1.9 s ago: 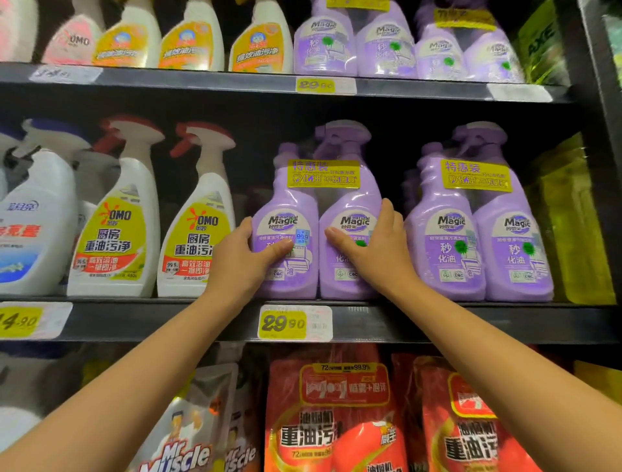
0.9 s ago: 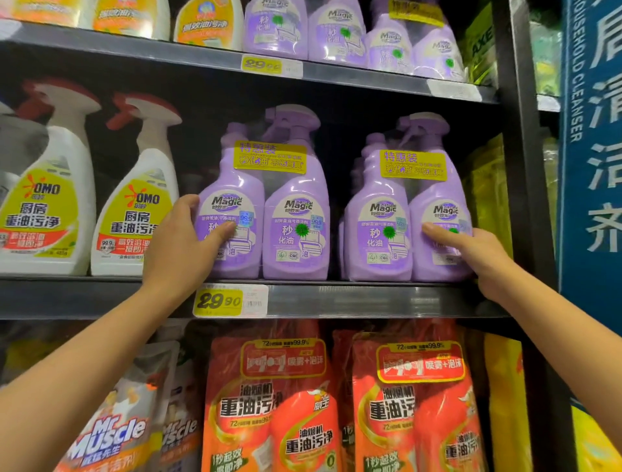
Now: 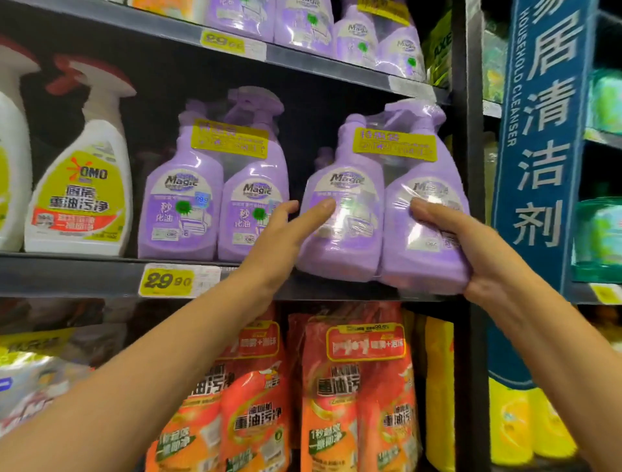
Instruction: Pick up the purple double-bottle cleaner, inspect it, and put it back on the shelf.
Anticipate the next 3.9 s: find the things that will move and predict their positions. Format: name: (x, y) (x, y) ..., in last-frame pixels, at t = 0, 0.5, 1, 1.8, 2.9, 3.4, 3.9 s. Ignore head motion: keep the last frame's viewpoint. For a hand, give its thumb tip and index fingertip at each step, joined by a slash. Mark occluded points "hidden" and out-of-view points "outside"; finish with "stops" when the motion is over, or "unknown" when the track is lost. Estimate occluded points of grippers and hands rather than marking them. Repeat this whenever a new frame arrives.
purple double-bottle cleaner pack: (387, 202) (358, 315) outside outside outside outside outside
left hand: (334, 206)/(327, 204) (301, 353)/(295, 302) outside outside unknown
right hand: (407, 217)/(401, 220) (402, 380)/(387, 344) outside outside unknown

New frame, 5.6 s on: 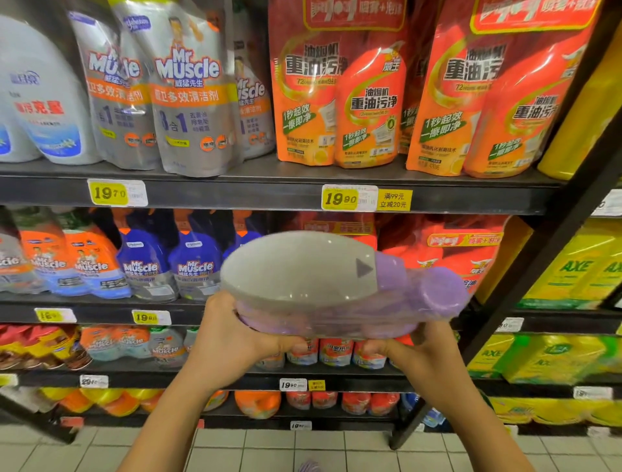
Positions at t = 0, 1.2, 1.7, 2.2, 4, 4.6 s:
purple double-bottle cleaner pack: (335, 292) (349, 218) (346, 205) (343, 190) (295, 240) (346, 223)
left hand: (313, 367)/(291, 300) (274, 212)/(304, 199) unknown
right hand: (359, 343)/(375, 290) (430, 190)/(389, 194) unknown

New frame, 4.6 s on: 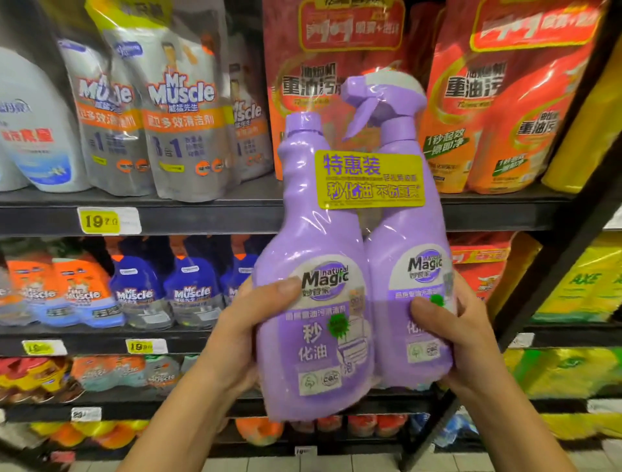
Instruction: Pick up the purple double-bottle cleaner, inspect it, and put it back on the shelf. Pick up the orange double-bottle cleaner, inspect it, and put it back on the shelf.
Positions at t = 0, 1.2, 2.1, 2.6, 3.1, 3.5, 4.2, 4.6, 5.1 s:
purple double-bottle cleaner pack: (358, 263) outside outside outside outside outside stops
orange spray bottle and refill pack: (510, 92) (510, 92) (510, 92) (510, 92) (510, 92) (510, 92) (498, 94) (509, 137) (433, 251)
left hand: (300, 308)/(331, 271) outside outside outside outside outside (460, 165)/(431, 136) (459, 186)/(441, 145) (402, 323)/(390, 287)
right hand: (407, 320)/(406, 273) outside outside outside outside outside (505, 156)/(530, 132) (499, 209)/(494, 185) (461, 329)/(455, 279)

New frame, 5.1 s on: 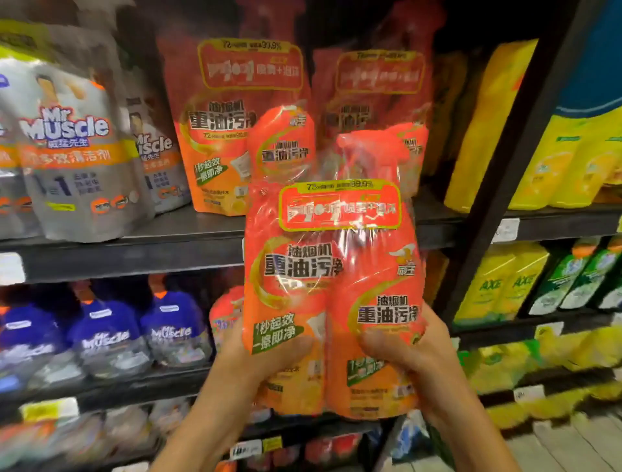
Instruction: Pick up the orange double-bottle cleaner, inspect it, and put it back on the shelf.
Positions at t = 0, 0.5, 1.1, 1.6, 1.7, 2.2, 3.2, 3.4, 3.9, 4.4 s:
orange spray bottle and refill pack: (335, 282) (296, 363) (297, 368) (307, 347) (309, 334) (327, 300) (327, 328) (335, 314) (356, 272) (260, 238)
left hand: (308, 360)/(303, 320) (256, 354)/(236, 311) (247, 286)/(239, 261) (252, 350)/(273, 320) (266, 379)/(287, 340) (288, 380)/(297, 344) (289, 359)/(274, 330) (303, 350)/(280, 310) (316, 313)/(290, 272) (333, 363)/(323, 272)
right hand: (361, 359)/(362, 307) (333, 452)/(338, 373) (339, 451)/(340, 384) (358, 402)/(350, 366) (364, 374)/(353, 348) (368, 381)/(374, 328) (328, 409)/(336, 350) (335, 409)/(342, 337) (357, 356)/(374, 309) (298, 361)/(299, 286)

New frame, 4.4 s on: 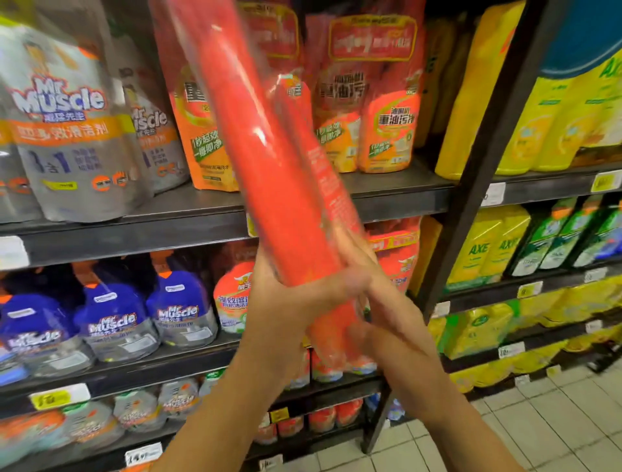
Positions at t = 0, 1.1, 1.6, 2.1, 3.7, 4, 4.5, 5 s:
orange spray bottle and refill pack: (287, 190) hidden hidden (340, 247) (354, 185) (389, 205) (377, 184) (381, 115)

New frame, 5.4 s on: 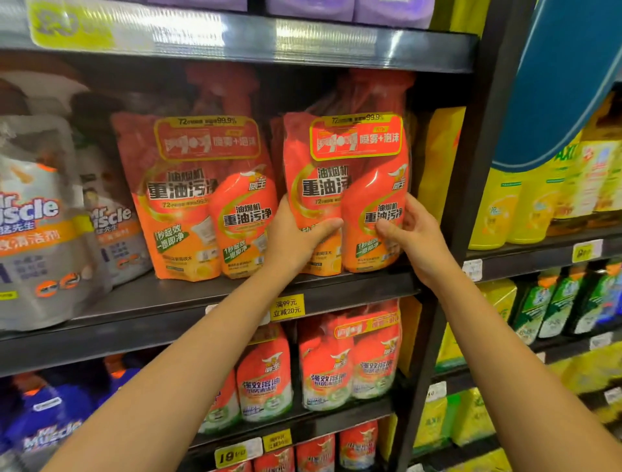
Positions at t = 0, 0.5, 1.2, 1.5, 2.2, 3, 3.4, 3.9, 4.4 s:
orange spray bottle and refill pack: (199, 185) (199, 185) (199, 185) (201, 187) (185, 193) (189, 365) (221, 464) (243, 466) outside
left hand: (337, 219)/(304, 191) (330, 234)/(287, 194) (146, 246)/(134, 226) (179, 239)/(152, 217) (160, 249)/(135, 227) (158, 432)/(134, 358) outside/(170, 439) (208, 430)/(191, 379) (142, 377)/(191, 373)
right hand: (373, 221)/(380, 195) (375, 219)/(391, 193) (262, 235)/(279, 213) (225, 245)/(263, 208) (220, 246)/(258, 214) (245, 412)/(267, 344) outside/(296, 417) outside/(318, 427) outside/(333, 430)

